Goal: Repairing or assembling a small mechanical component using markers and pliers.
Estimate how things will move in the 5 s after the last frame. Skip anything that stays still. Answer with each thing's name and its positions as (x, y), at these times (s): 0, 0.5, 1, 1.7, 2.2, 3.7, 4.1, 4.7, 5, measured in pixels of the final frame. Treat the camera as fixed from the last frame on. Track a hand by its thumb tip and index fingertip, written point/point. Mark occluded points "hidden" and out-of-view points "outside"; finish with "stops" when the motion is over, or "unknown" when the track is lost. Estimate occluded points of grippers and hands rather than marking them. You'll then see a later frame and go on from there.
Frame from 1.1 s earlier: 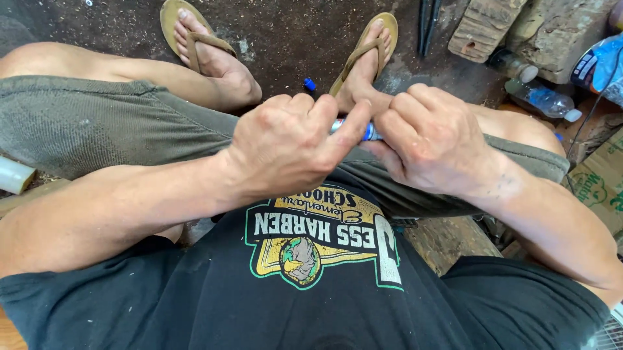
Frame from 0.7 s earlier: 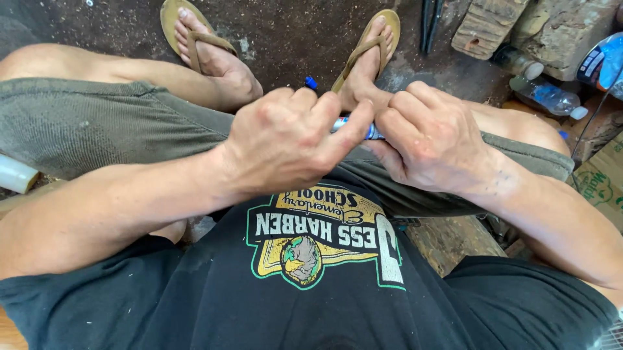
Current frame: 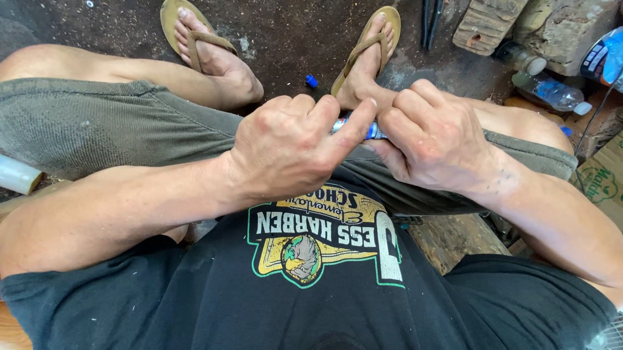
blue marker barrel: (349, 127) (351, 123) (361, 123) (363, 143) (352, 165) (281, 102) (260, 123) (340, 128) (334, 131)
grey marker nib section: hidden (390, 132) (427, 149) (445, 165) (592, 192) (344, 102) (337, 118) (401, 101) (377, 103)
blue marker cap: (311, 82) (311, 82) hidden hidden hidden hidden outside (452, 102) (417, 106)
left hand: (343, 136)/(370, 100) (349, 135)/(362, 103) (360, 136)/(361, 118) (376, 153)/(387, 137) (356, 186)/(384, 156) (331, 119)/(321, 81) (332, 135)/(317, 115) (382, 135)/(368, 115) (370, 135)/(356, 117)
right hand: (368, 145)/(385, 123) (380, 146)/(399, 125) (407, 159)/(428, 124) (418, 170)/(439, 141) (539, 195)/(568, 154) (356, 56)/(349, 34) outside (444, 98)/(466, 71) (411, 99)/(425, 66)

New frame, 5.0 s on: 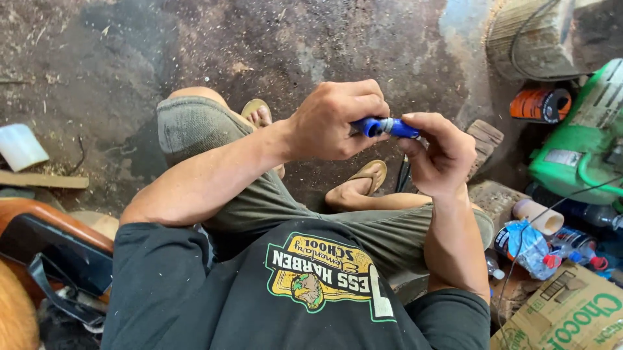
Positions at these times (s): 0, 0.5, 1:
blue marker barrel: (368, 126) (363, 118) (200, 251)
grey marker nib section: (387, 125) (273, 144) (129, 168)
blue marker cap: (406, 129) (400, 84) (155, 170)
left hand: (384, 135)/(382, 118) (370, 113)/(370, 89) (232, 231)/(197, 226)
right hand: (400, 137)/(410, 118) (404, 87)/(405, 80) (165, 181)/(159, 155)

